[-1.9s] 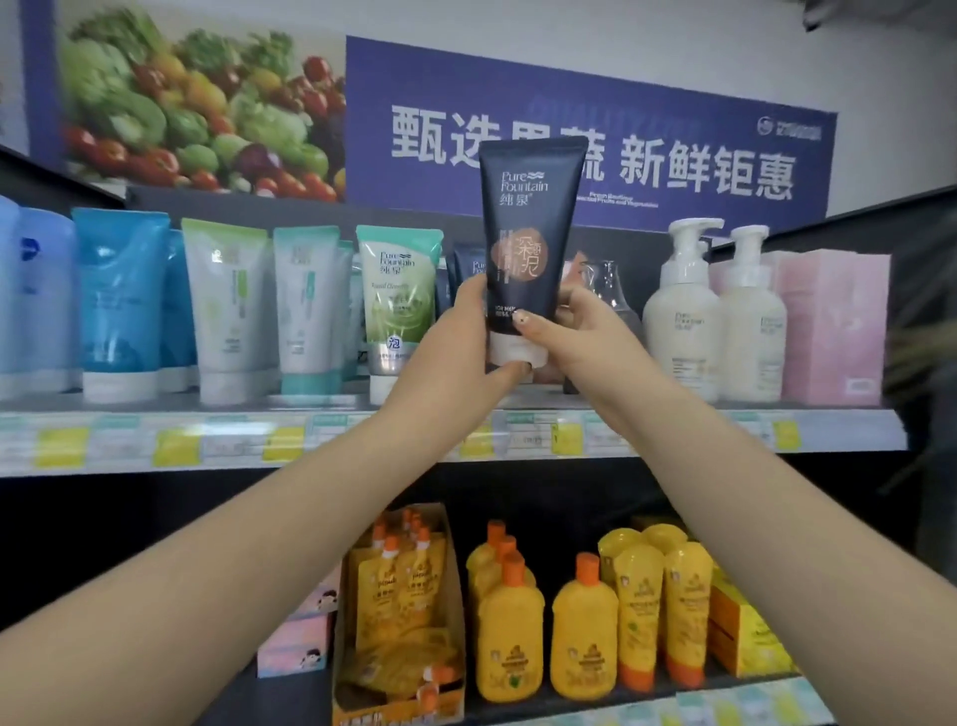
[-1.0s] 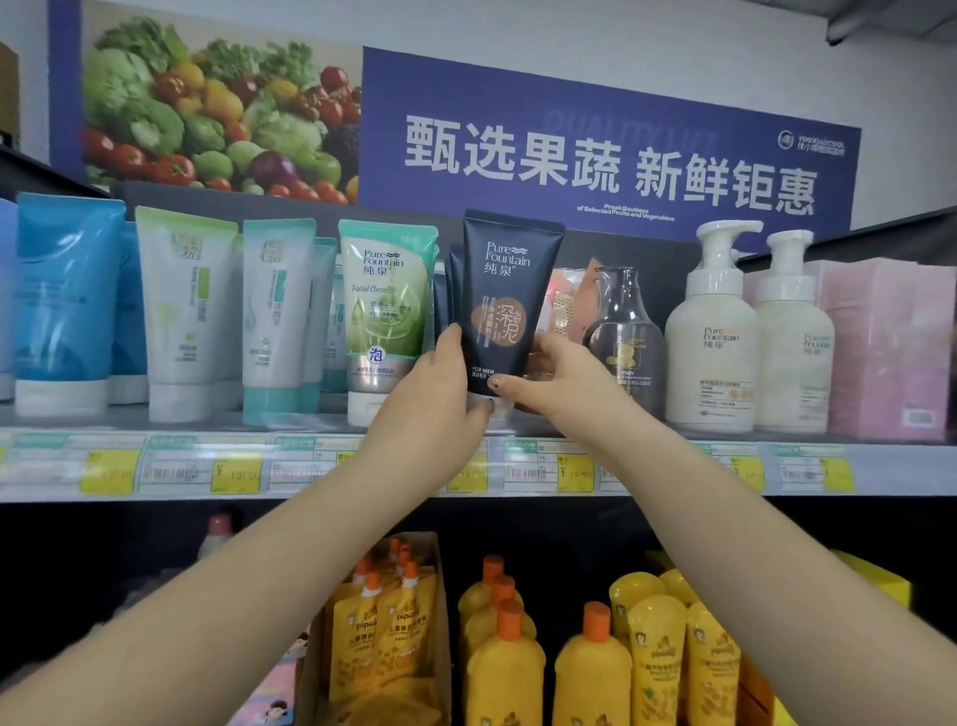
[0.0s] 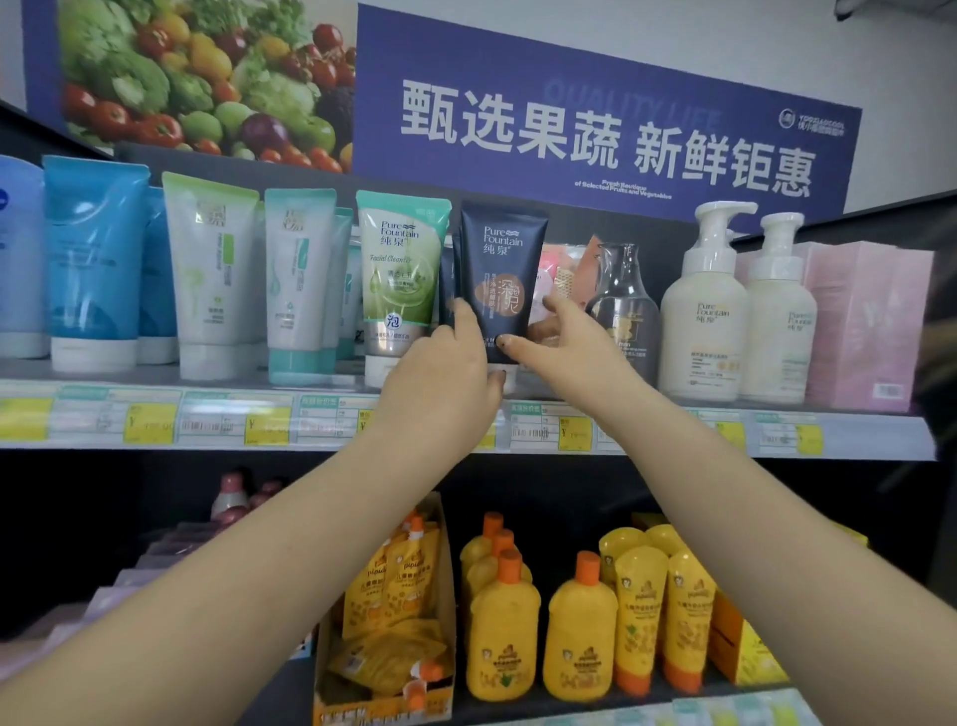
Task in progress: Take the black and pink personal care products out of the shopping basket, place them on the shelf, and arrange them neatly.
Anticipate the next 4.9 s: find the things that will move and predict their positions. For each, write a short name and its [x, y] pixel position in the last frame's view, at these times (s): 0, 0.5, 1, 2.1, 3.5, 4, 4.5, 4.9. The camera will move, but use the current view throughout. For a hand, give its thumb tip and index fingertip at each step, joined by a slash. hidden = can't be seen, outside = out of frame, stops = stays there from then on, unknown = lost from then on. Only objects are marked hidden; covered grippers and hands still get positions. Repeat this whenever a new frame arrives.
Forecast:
dark navy Pure Fountain tube: [499, 290] [479, 281] stops
dark navy Pure Fountain tube: hidden hidden outside outside [569, 421] [540, 271] [529, 276] [521, 278]
left hand: [502, 356]/[463, 275] [425, 643]/[430, 532] outside outside [483, 516]/[475, 458] [525, 366]/[497, 333] [537, 377]/[495, 340] [538, 376]/[495, 345]
right hand: [494, 336]/[533, 289] [454, 632]/[478, 527] outside outside [508, 501]/[511, 431] [512, 313]/[508, 298] [519, 322]/[508, 299] [517, 323]/[513, 303]

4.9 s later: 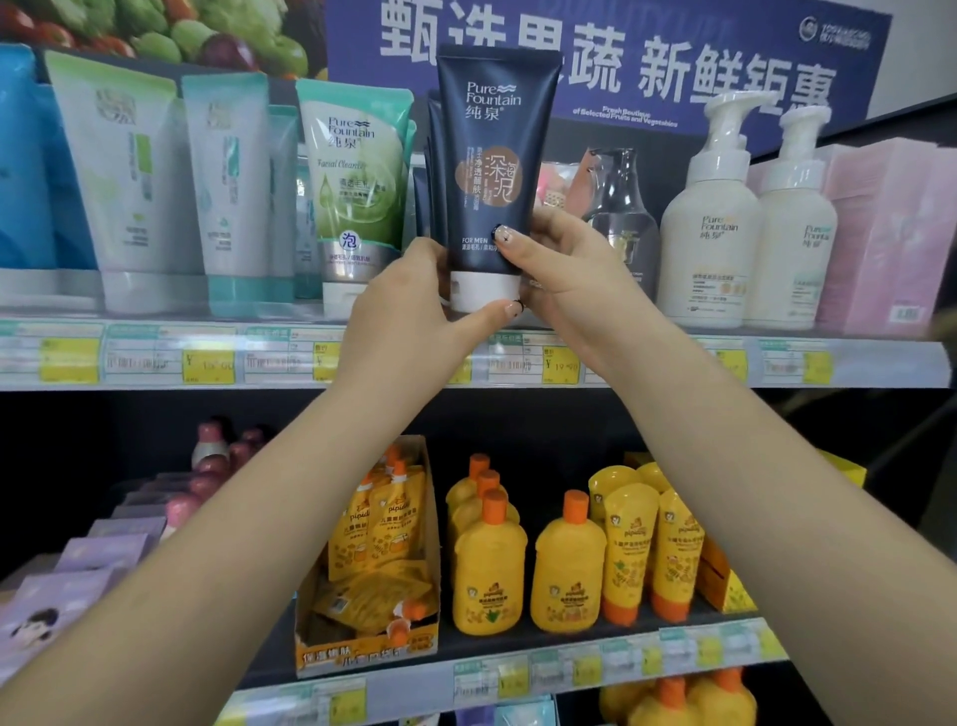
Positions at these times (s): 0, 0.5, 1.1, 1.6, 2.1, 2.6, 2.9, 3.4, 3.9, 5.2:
dark navy Pure Fountain tube: [492, 177] [484, 179] [483, 182] [481, 185] [477, 187] [476, 188] [477, 190] [475, 197] [468, 202] [462, 200]
left hand: [517, 300]/[467, 265] [517, 295]/[457, 265] [487, 280]/[457, 261] [487, 278]/[454, 267] [481, 279]/[437, 254] [475, 280]/[435, 255] [474, 282]/[435, 258] [473, 284]/[435, 265] [474, 283]/[437, 272] [467, 285]/[429, 271]
right hand: [493, 240]/[488, 217] [491, 240]/[477, 218] [488, 244]/[475, 225] [475, 278]/[483, 236] [473, 274]/[481, 227] [471, 273]/[479, 229] [470, 277]/[478, 235] [469, 285]/[478, 243] [470, 283]/[485, 236] [459, 288]/[465, 289]

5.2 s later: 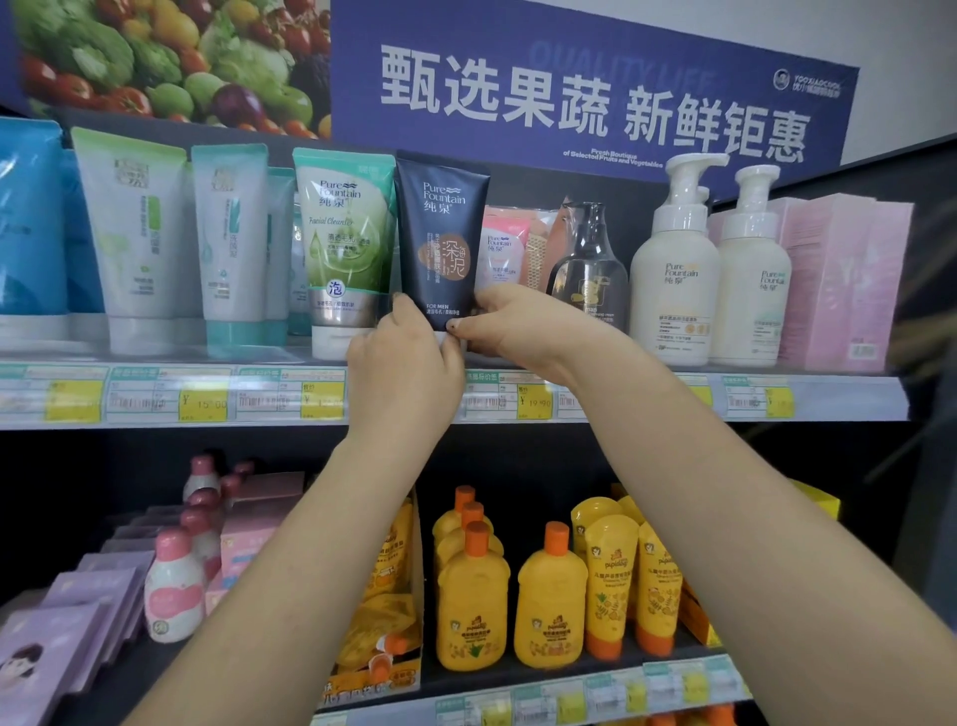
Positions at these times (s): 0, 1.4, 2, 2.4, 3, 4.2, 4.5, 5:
left hand: [447, 326]/[413, 313] [451, 335]/[390, 274] [455, 345]/[388, 266] [442, 418]/[424, 318] outside/[362, 723] outside outside outside
right hand: [441, 329]/[448, 328] [438, 332]/[441, 319] [424, 339]/[446, 302] [452, 414]/[469, 323] outside/[393, 720] outside outside outside

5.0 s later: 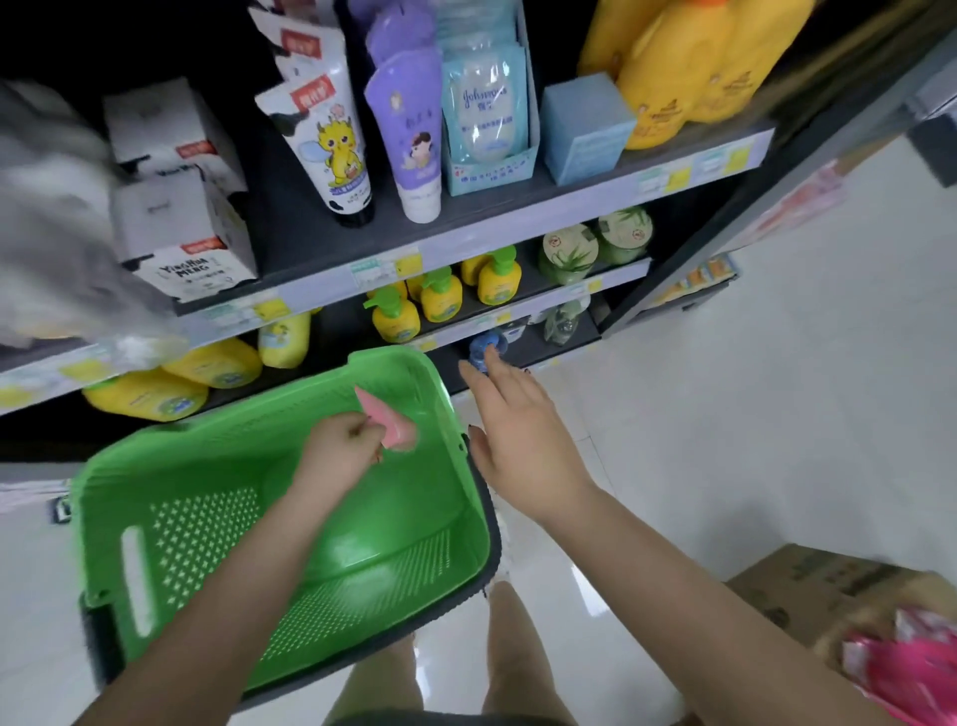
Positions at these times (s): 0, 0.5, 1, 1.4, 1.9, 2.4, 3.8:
pink Pure Fountain tube: [386, 421] [333, 367] hidden hidden hidden hidden hidden
left hand: [382, 422]/[393, 439] [330, 335]/[345, 413] unknown
right hand: [480, 442]/[469, 375] [376, 451]/[404, 318] unknown

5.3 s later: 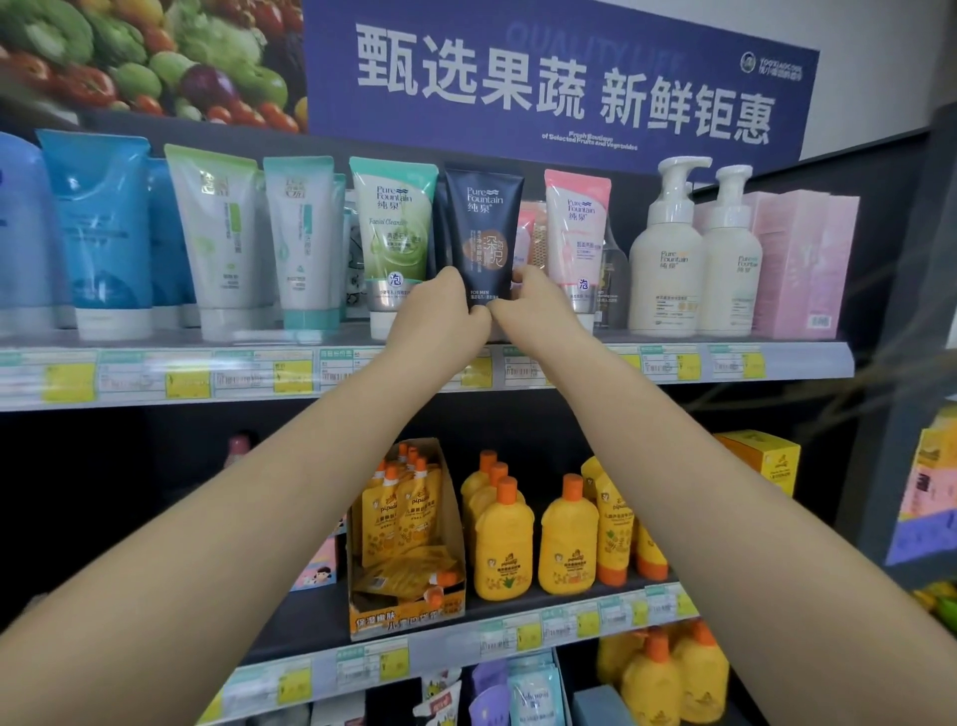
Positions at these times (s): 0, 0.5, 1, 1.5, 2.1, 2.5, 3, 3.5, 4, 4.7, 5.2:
white tube with lime green top: [218, 242] [218, 242] [218, 242] [218, 242] [218, 242] [218, 242] [218, 242] [218, 242] [218, 242] [206, 238] [194, 238]
left hand: [478, 302]/[467, 287] [393, 289]/[370, 239] [387, 295]/[375, 279] [333, 278]/[326, 239] [279, 284]/[277, 284] [285, 286]/[283, 275] [285, 289]/[283, 281] [288, 291]/[285, 287] [211, 272]/[180, 235] [230, 289]/[195, 289] [233, 284]/[192, 287]
right hand: [484, 305]/[491, 279] [441, 300]/[435, 242] [408, 318]/[406, 284] [397, 314]/[401, 273] [327, 326]/[326, 285] [326, 332]/[317, 296] [328, 334]/[318, 303] [323, 331]/[318, 305] [257, 284]/[263, 207] [200, 312]/[226, 291] [211, 323]/[223, 285]

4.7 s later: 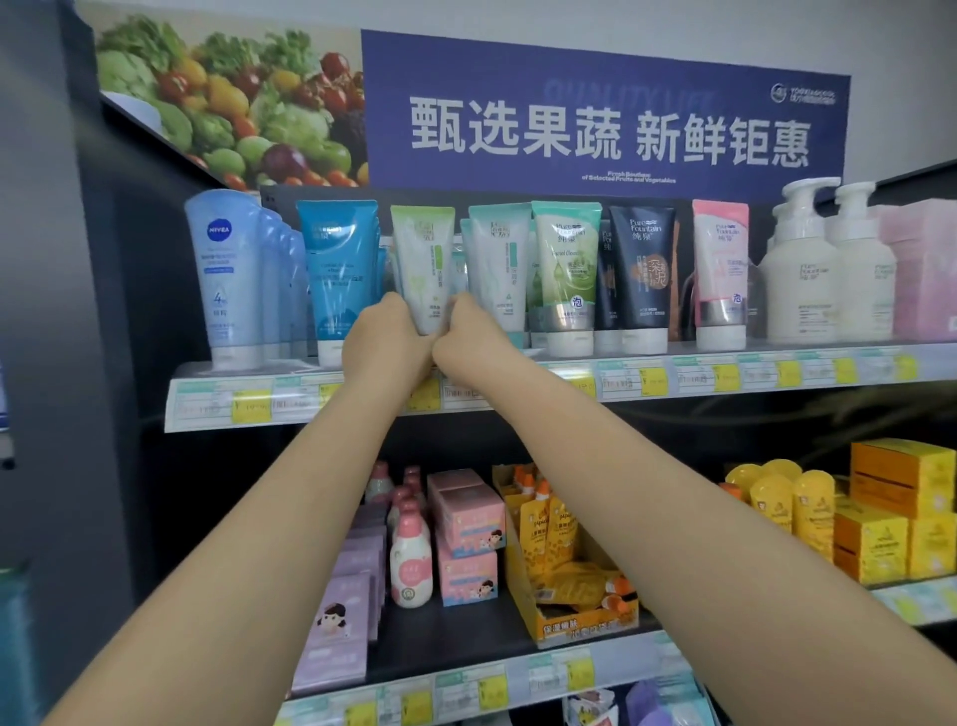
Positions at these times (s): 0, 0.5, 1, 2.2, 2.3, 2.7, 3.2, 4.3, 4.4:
left hand: [443, 318]/[408, 321] [448, 314]/[407, 319] [347, 320]/[319, 287] [343, 318]/[311, 316] [322, 313]/[296, 305] [258, 326]/[203, 303] [272, 325]/[209, 309] [371, 318]/[313, 309] [371, 320]/[321, 313]
right hand: [434, 337]/[442, 320] [440, 347]/[437, 315] [384, 332]/[378, 273] [345, 342]/[354, 308] [344, 341]/[352, 305] [256, 333]/[267, 286] [270, 349]/[276, 299] [403, 326]/[452, 286] [395, 328]/[448, 286]

